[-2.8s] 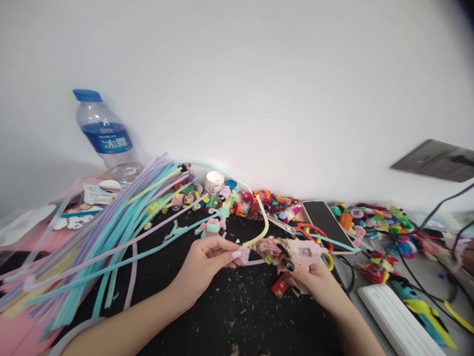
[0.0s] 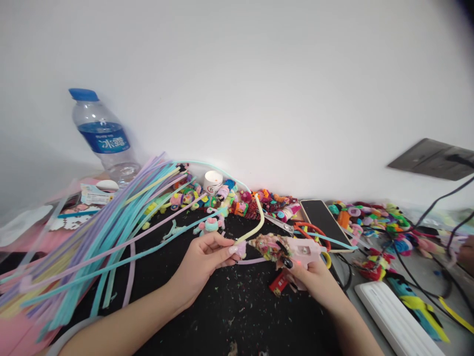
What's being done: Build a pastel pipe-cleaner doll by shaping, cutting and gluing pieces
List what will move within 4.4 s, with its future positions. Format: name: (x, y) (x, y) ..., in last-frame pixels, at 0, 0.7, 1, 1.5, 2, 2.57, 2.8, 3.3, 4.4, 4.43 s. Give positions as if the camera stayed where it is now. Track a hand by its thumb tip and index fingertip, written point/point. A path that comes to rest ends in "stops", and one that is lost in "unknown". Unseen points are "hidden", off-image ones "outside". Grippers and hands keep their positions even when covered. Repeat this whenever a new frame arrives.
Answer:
pink hot glue gun: (293, 248) (294, 249) (293, 248) (295, 249) (305, 245) (269, 256) (267, 253) (260, 255) stops
yellow pipe cleaner with lilac coil: (250, 234) (250, 237) (250, 237) (250, 236) (244, 229) (243, 227) (243, 227) (260, 260) (260, 255) (260, 255)
left hand: (236, 246)/(234, 248) (237, 248)/(235, 250) (238, 249)/(236, 250) (237, 249)/(235, 249) (231, 242)/(232, 241) (230, 240)/(229, 238) (231, 241)/(230, 239) (248, 269)/(246, 269) (245, 257)/(244, 253) (244, 256)/(244, 251)
right hand: (284, 258)/(276, 252) (282, 258)/(274, 250) (284, 258)/(275, 250) (286, 260)/(279, 255) (289, 252)/(286, 246) (282, 267)/(271, 248) (285, 264)/(272, 246) (277, 257)/(270, 247) (279, 257)/(278, 258) (278, 257)/(278, 259)

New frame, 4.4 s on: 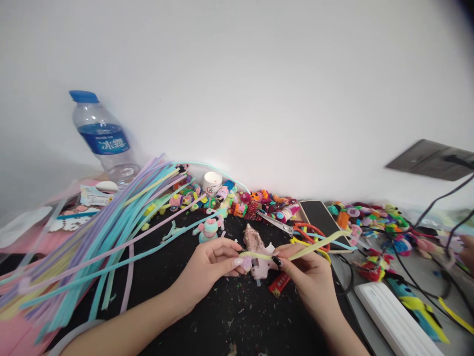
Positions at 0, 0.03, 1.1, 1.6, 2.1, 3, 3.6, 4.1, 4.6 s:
yellow pipe cleaner with lilac coil: (259, 256) (259, 256) (256, 255) (254, 256) (249, 255) (250, 256) (251, 259) (251, 262) (253, 263)
left hand: (244, 258)/(243, 253) (243, 257)/(243, 252) (239, 251)/(238, 251) (240, 252)/(238, 251) (241, 252)/(239, 252) (242, 255)/(238, 255) (243, 257)/(237, 256) (244, 262)/(238, 262) (248, 265)/(238, 261)
right hand: (278, 258)/(277, 259) (277, 258)/(277, 260) (268, 262)/(262, 257) (268, 267)/(255, 257) (266, 270)/(250, 262) (265, 271)/(249, 265) (260, 272)/(250, 268) (258, 269)/(252, 278) (255, 269)/(252, 279)

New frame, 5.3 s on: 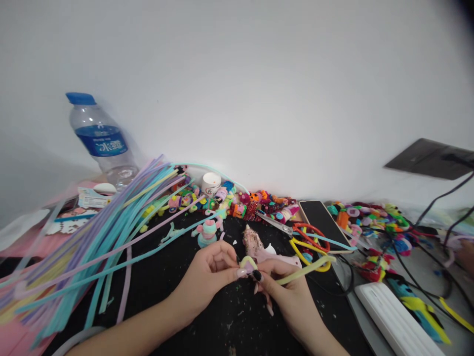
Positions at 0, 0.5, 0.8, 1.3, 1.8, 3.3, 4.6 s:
left hand: (247, 270)/(235, 266) (247, 273)/(236, 267) (244, 274)/(243, 258) (247, 280)/(247, 271) (250, 278)/(246, 271) (243, 264)/(243, 252) (239, 274)/(243, 261)
right hand: (254, 271)/(251, 278) (258, 272)/(256, 280) (265, 277)/(252, 273) (264, 278)/(250, 274) (265, 278)/(251, 275) (268, 276)/(255, 273) (263, 275)/(248, 271)

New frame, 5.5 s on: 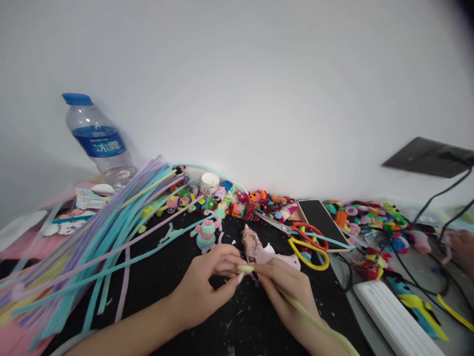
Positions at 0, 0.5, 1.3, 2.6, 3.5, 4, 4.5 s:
yellow pipe cleaner with lilac coil: (249, 269) (253, 262) (259, 258) (255, 276) (252, 265) (250, 264) (248, 262)
left hand: (239, 279)/(241, 259) (232, 255)/(231, 241) (232, 250)/(236, 242) (251, 292)/(247, 297) (246, 270)/(239, 279) (247, 268)/(240, 278) (247, 265)/(241, 278)
right hand: (263, 276)/(247, 271) (267, 270)/(255, 267) (266, 264)/(261, 273) (267, 260)/(271, 280) (263, 266)/(266, 281) (257, 268)/(261, 283) (256, 268)/(256, 276)

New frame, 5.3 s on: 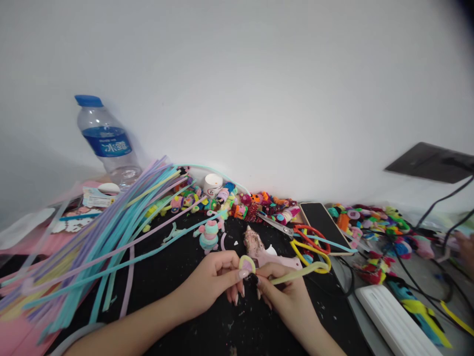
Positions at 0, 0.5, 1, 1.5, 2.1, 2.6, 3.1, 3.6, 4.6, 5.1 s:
yellow pipe cleaner with lilac coil: (251, 266) (252, 268) (253, 272) (256, 288) (255, 300) (255, 305) (257, 296) (257, 297) (256, 277) (256, 279)
left hand: (251, 271)/(242, 282) (251, 274)/(242, 285) (253, 283)/(246, 290) (249, 292)/(252, 281) (253, 302)/(253, 293) (253, 306)/(253, 295) (252, 300)/(255, 288) (250, 297)/(253, 288) (251, 288)/(251, 269) (243, 253)/(239, 260)
right hand: (252, 276)/(253, 287) (253, 275)/(252, 284) (255, 279)/(257, 284) (261, 292)/(264, 296) (261, 301)/(264, 300) (261, 302)/(262, 303) (263, 295)/(264, 296) (263, 294)/(264, 297) (262, 280)/(264, 287) (261, 282)/(263, 288)

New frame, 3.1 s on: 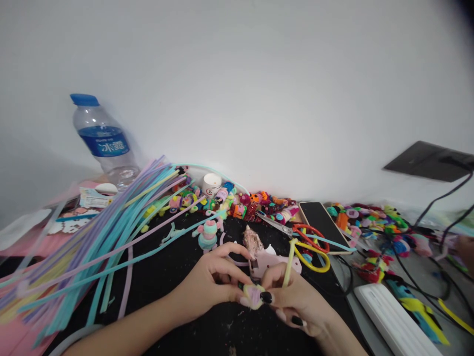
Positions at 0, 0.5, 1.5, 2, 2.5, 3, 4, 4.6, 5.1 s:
yellow pipe cleaner with lilac coil: (256, 296) (256, 297) (255, 277) (255, 279) (251, 278) (252, 267) (256, 249) (251, 241) (242, 230)
scissors with red and yellow handles: (295, 235) (295, 235) (295, 235) (295, 235) (295, 235) (295, 235) (296, 237) (319, 224) (297, 247)
left hand: (251, 300)/(254, 288) (249, 297)/(252, 288) (250, 288)/(250, 269) (241, 253)/(238, 260) (250, 278)/(246, 264) (247, 268)/(247, 260) (239, 255)/(237, 250) (234, 249)/(233, 241) (227, 244)/(225, 234)
right hand: (262, 295)/(263, 296) (262, 293)/(263, 297) (261, 280)/(263, 287) (260, 282)/(262, 288) (254, 283)/(257, 292) (260, 270)/(262, 274) (308, 247)/(305, 233) (314, 238)/(323, 225) (300, 259)/(303, 248)

